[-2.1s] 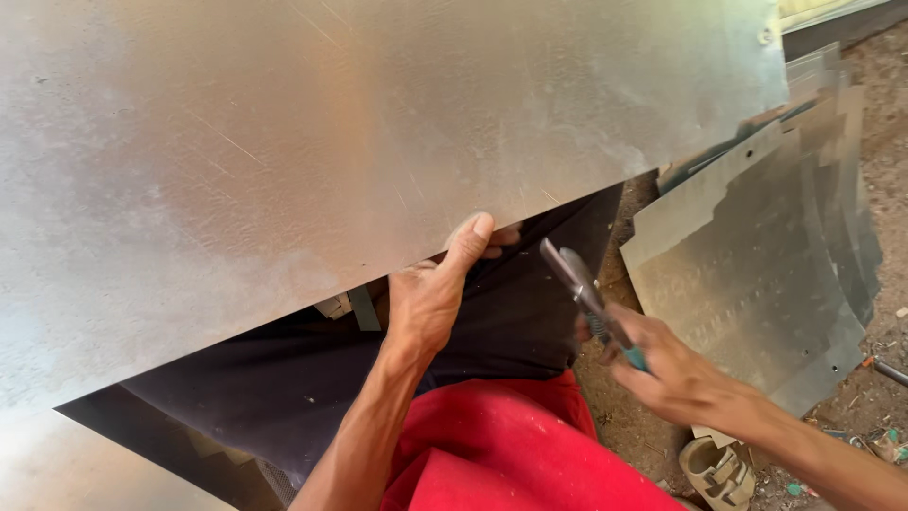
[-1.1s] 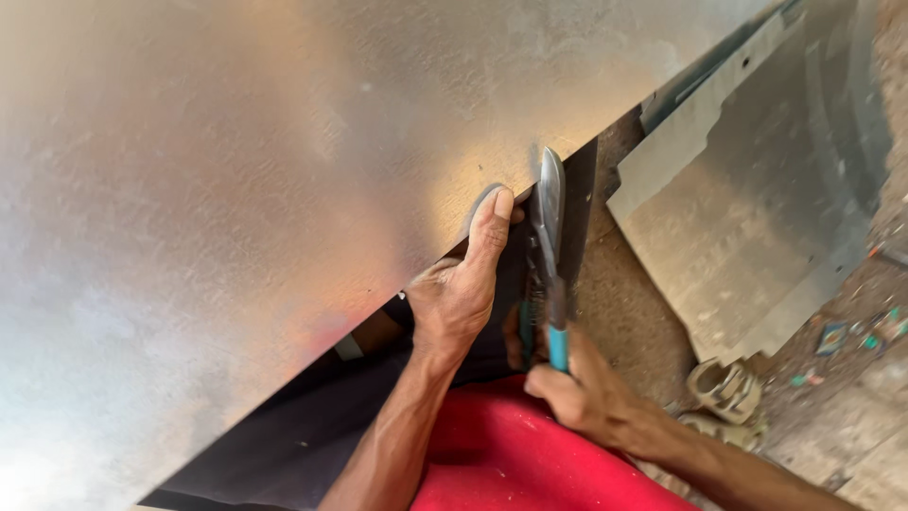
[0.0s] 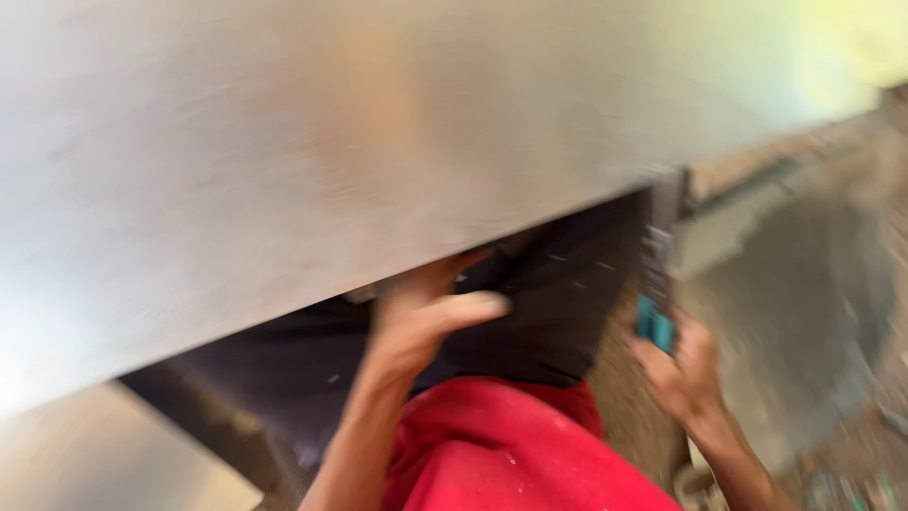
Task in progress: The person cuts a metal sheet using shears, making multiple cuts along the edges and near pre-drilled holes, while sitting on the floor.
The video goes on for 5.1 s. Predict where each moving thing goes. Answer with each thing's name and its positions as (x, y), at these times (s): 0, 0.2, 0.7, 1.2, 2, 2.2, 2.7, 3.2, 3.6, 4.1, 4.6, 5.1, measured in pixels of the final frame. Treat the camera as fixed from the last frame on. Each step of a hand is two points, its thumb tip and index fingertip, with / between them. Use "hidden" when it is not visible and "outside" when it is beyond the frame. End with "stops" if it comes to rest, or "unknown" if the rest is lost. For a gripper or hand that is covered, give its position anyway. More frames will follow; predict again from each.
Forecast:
teal-handled metal shears: (657, 267) (668, 275) (500, 323) (478, 297) (510, 309) (542, 298) (568, 350) (535, 353) stops
large plain metal sheet: (383, 135) (358, 159) (257, 222) (259, 252) (277, 242) (279, 231) (261, 271) (339, 235) (320, 253) (281, 182) (244, 181) (256, 174)
left hand: (490, 304)/(453, 209) (100, 328)/(119, 306) (353, 264)/(363, 252) (355, 304)/(375, 289) (467, 261)/(470, 248) (471, 258)/(477, 252) (505, 267)/(480, 219) (199, 395)/(197, 395) (240, 444)/(214, 445) (447, 254)/(463, 278) (421, 255)/(436, 270) (435, 260)/(435, 262)
right hand: (637, 331)/(634, 319) (646, 337)/(638, 323) (582, 367)/(539, 336) (586, 338)/(556, 315) (511, 407)/(504, 385) (559, 375)/(560, 356) (619, 400)/(639, 371) (584, 139)/(603, 156) (576, 175)/(595, 175) (567, 227)/(563, 222) (525, 168)/(523, 160) (561, 204)/(535, 194)

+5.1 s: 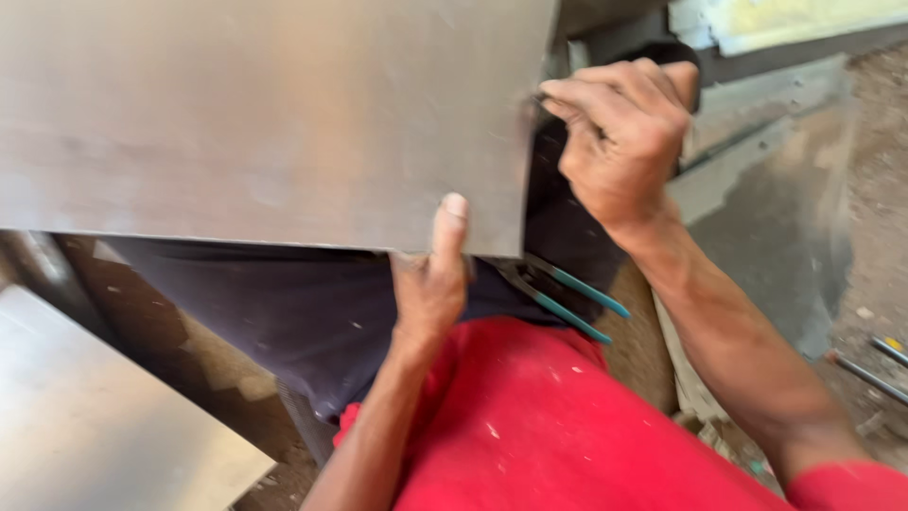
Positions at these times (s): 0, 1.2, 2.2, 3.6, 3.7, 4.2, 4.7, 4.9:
teal-handled metal shears: (550, 291) (548, 275) (632, 236) (493, 271) (486, 271) (451, 271) (484, 277) (588, 285)
large plain metal sheet: (277, 121) (299, 85) (490, 62) (306, 165) (300, 163) (296, 158) (280, 177) (300, 171)
left hand: (456, 207)/(450, 216) (350, 195)/(345, 191) (619, 150)/(615, 150) (363, 305)/(372, 298) (362, 306)/(371, 302) (387, 311)/(393, 309) (313, 321)/(280, 323) (346, 312)/(318, 299)
right hand: (586, 140)/(561, 131) (602, 322)/(608, 274) (643, 318)/(616, 291) (545, 314)/(532, 301) (536, 314)/(528, 304) (514, 314)/(503, 301) (540, 309)/(533, 301) (602, 312)/(588, 310)

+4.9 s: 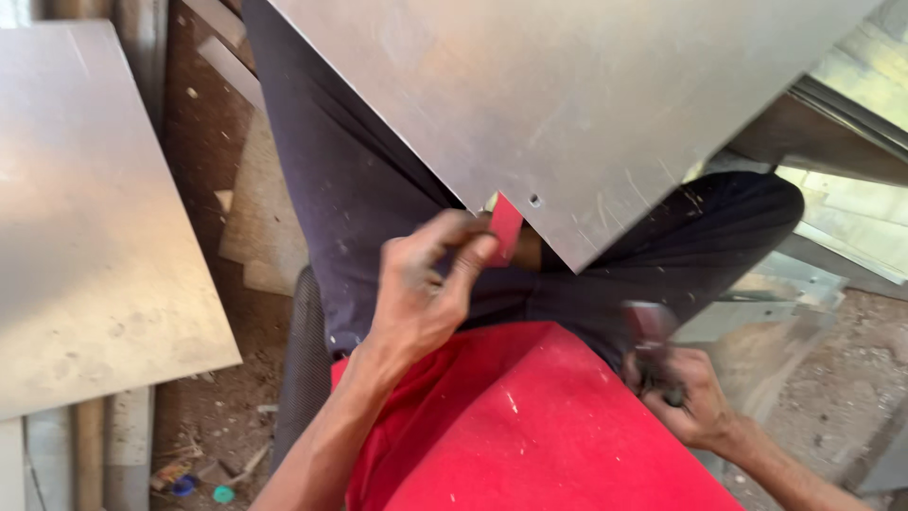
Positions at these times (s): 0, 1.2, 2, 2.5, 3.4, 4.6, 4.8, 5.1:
teal-handled metal shears: (653, 352) (616, 225) (665, 312) (661, 303) (608, 286) (592, 263) (571, 251) (631, 220)
large plain metal sheet: (567, 99) (543, 111) (679, 85) (685, 84) (513, 65) (465, 81) (449, 92) (474, 90)
left hand: (492, 244)/(481, 217) (485, 256)/(473, 214) (743, 226)/(738, 217) (739, 228)/(733, 223) (558, 206)/(528, 190) (539, 187)/(526, 174) (542, 191)/(533, 180) (521, 193)/(518, 187)
right hand: (649, 381)/(638, 373) (680, 258)/(665, 250) (650, 377)/(630, 314) (643, 352)/(635, 317) (630, 342)/(621, 331) (611, 357)/(578, 319) (568, 332)/(556, 313) (678, 282)/(647, 252)

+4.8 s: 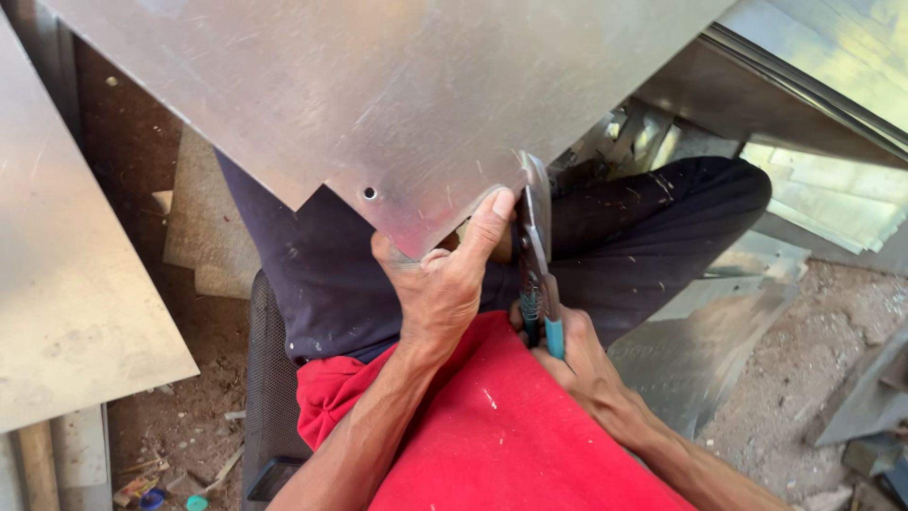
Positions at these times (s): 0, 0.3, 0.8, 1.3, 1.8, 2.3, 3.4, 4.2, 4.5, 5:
teal-handled metal shears: (539, 260) (601, 230) (589, 242) (548, 256) (528, 280) (560, 352) (578, 346) stops
large plain metal sheet: (397, 92) (419, 96) (443, 106) (452, 111) (492, 112) (567, 7) outside outside outside outside
left hand: (501, 205)/(493, 191) (478, 208)/(476, 200) (484, 217)/(480, 208) (479, 216)/(474, 213) (458, 226)/(456, 211) (430, 183)/(443, 169) (663, 232)/(623, 230) outside outside (891, 54)/outside
right hand: (533, 346)/(522, 325) (647, 296)/(618, 263) (637, 312)/(613, 290) (563, 323)/(555, 298) (547, 336)/(538, 319) (592, 395)/(595, 348) (810, 353)/(775, 338) (882, 295)/(872, 298) (796, 291)/(773, 289) (625, 188)/(622, 162)

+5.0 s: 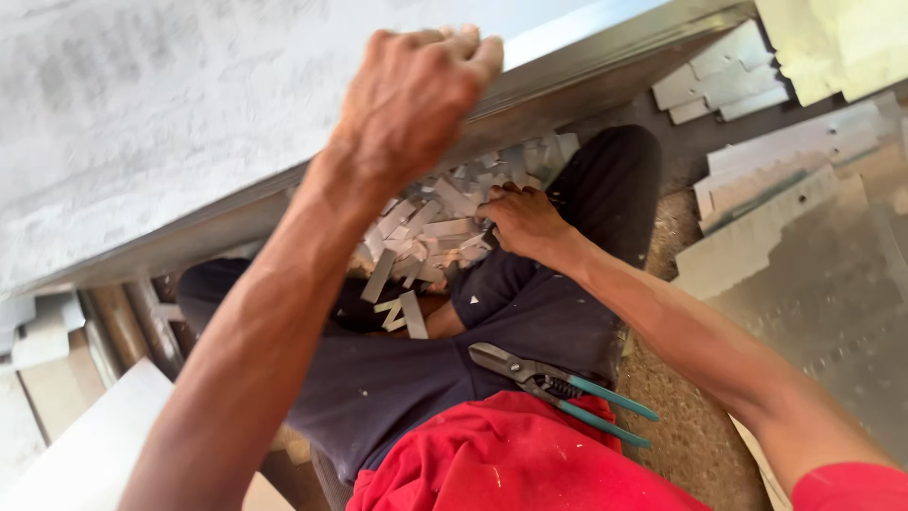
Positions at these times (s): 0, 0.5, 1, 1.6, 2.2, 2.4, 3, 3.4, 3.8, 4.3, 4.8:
teal-handled metal shears: (553, 387) (553, 387) (553, 387) (553, 387) (553, 387) (553, 387) (553, 387) (553, 387) (553, 387) (549, 372) (597, 316)
large metal sheet with ring mark: (241, 106) (324, 150) (324, 150) (321, 110) (420, 84) (442, 85) (442, 85) (442, 85) (442, 85) (374, 171) (339, 268)
small dark marking tool: hidden hidden hidden (596, 238) (680, 228) (673, 216) (701, 226) (628, 226) (595, 249) hidden hidden
left hand: (467, 78)/(486, 54) (406, 326)/(371, 291) (408, 333)/(380, 293) (494, 134)/(555, 73) (495, 196)/(587, 155) (501, 192)/(589, 154) (521, 198)/(592, 154) (523, 201)/(594, 157) (543, 267)/(588, 225) (516, 272)/(510, 261) (475, 342)/(470, 340)
right hand: (499, 229)/(483, 213) (452, 297)/(440, 273) (432, 261)/(419, 240) (599, 240)/(603, 211) (679, 232)/(685, 219) (659, 211)/(670, 200) (726, 211)/(712, 200) (612, 222)/(616, 215) (587, 268)/(592, 246) (597, 403)/(591, 384) (667, 375)/(621, 351)

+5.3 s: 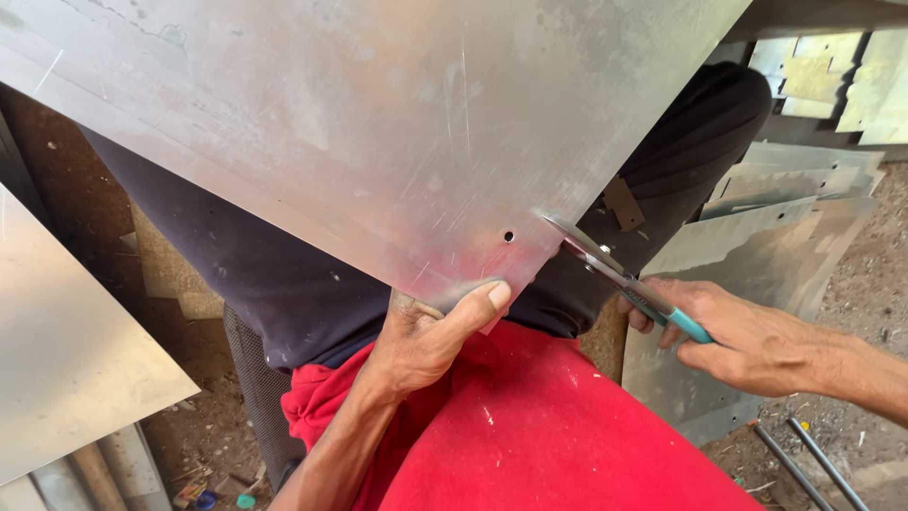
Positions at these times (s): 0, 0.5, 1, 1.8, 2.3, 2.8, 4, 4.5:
teal-handled metal shears: (621, 281) (651, 252) (624, 284) (613, 279) (617, 259) (622, 245) (627, 242) (635, 244)
large metal sheet with ring mark: (397, 121) (453, 32) outside outside outside outside outside outside
left hand: (500, 288)/(488, 308) (543, 215)/(529, 207) (646, 194)/(637, 190) (639, 188)/(635, 179) (640, 199)/(629, 198) (632, 209)/(626, 204) (698, 170)/(693, 156) (714, 173)/(698, 161)
right hand: (688, 358)/(646, 320) (658, 352)/(608, 296) (574, 369)/(552, 314) (571, 367)/(551, 305) (569, 337)/(562, 306) (584, 302)/(568, 288) (573, 310)/(563, 266) (570, 319)/(558, 294)

